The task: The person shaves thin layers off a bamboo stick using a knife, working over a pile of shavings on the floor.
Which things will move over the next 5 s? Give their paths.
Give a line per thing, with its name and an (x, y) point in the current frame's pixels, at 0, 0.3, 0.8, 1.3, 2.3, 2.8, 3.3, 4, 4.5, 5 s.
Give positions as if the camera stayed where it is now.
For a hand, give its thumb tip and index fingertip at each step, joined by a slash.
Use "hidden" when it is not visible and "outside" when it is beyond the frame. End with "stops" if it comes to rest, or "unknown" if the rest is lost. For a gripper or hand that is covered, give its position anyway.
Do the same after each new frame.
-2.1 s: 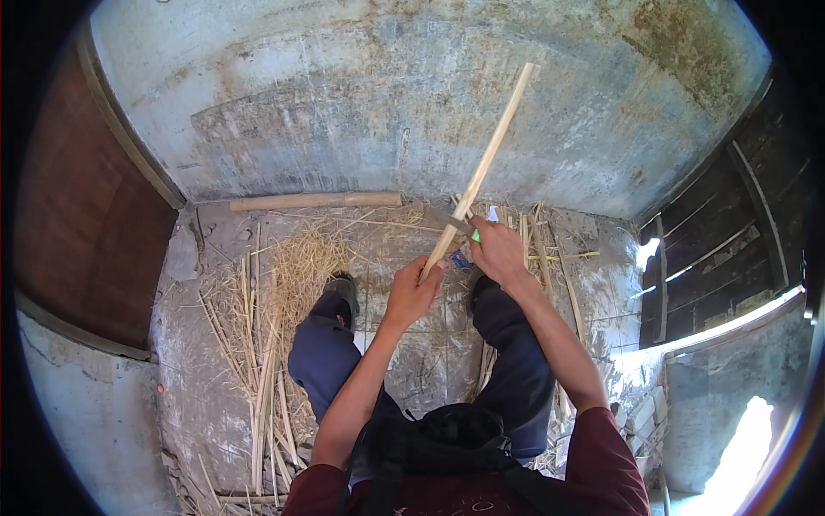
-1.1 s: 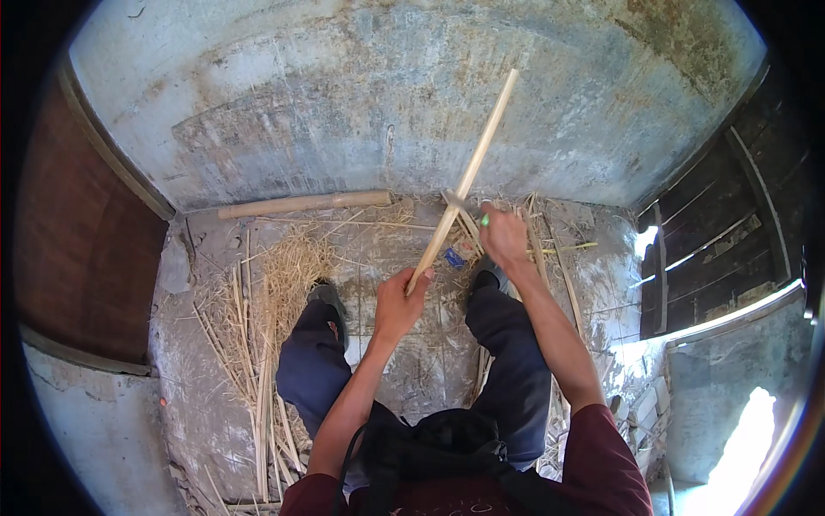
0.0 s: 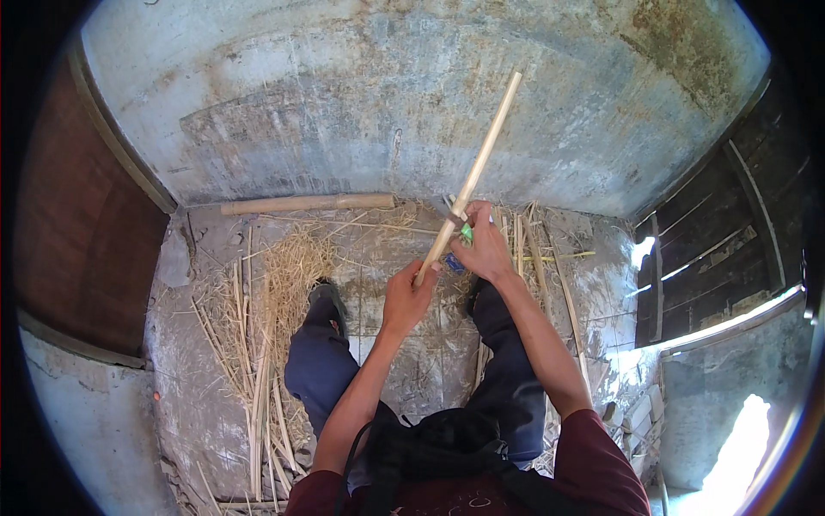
long pale bamboo strip: (472, 182) (454, 170) (459, 173) (466, 178) (465, 175) (475, 166) (476, 154) (478, 173) (474, 160) (472, 159)
knife with green handle: (462, 227) (433, 232) (450, 220) (459, 226) (459, 216) (570, 183) (461, 225) (464, 224) (437, 243) (450, 228)
left hand: (436, 266)/(431, 277) (421, 258)/(422, 273) (420, 261)/(418, 283) (427, 264)/(424, 283) (426, 264)/(421, 281) (429, 263)/(429, 290) (437, 265)/(434, 272) (429, 268)/(422, 283) (419, 259)/(416, 284) (416, 257)/(416, 285)
right hand: (458, 235)/(471, 216) (444, 245)/(451, 232) (456, 238)/(459, 234) (460, 243)/(461, 241) (463, 230)/(464, 224) (558, 194)/(561, 193) (465, 238)/(470, 232) (469, 237)/(474, 231) (448, 255)/(450, 248) (458, 242)/(461, 238)

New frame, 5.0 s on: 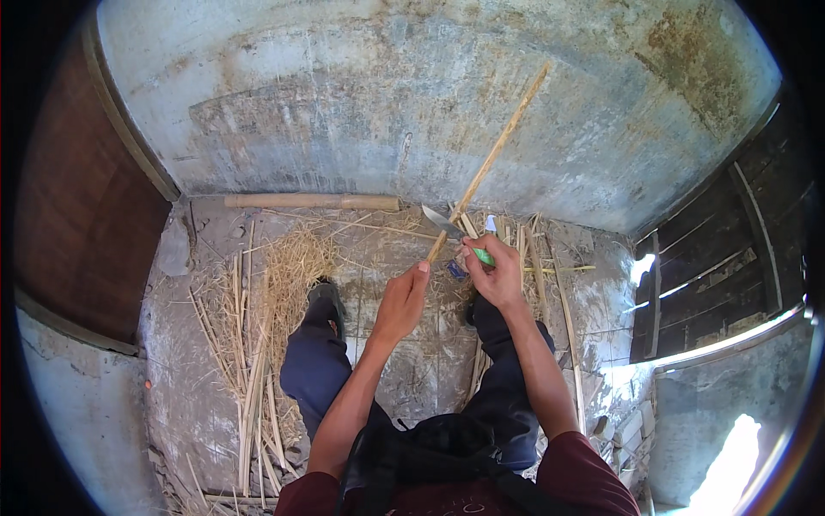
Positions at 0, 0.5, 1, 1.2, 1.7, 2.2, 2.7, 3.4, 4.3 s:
long pale bamboo strip: (485, 169) (491, 174) (489, 183) (503, 192) (494, 187) (495, 187) (489, 183) (511, 199) (479, 219)
knife with green handle: (459, 236) (471, 229) (465, 233) (542, 196) (466, 240) (467, 230) (462, 236) (568, 198) (464, 241)
left hand: (423, 263)/(420, 291) (431, 267)/(423, 286) (438, 270)/(424, 287) (442, 279)/(427, 296) (439, 276)/(428, 288) (443, 275)/(427, 289) (439, 274)/(424, 289) (444, 288)/(437, 301) (443, 277)/(432, 279)
right hand: (466, 251)/(469, 247) (477, 242)/(478, 238) (476, 244)/(478, 239) (527, 213)/(531, 211) (473, 252)/(474, 247) (475, 249)/(474, 240) (470, 252)/(472, 250) (549, 215)/(550, 216) (472, 255)/(473, 251)

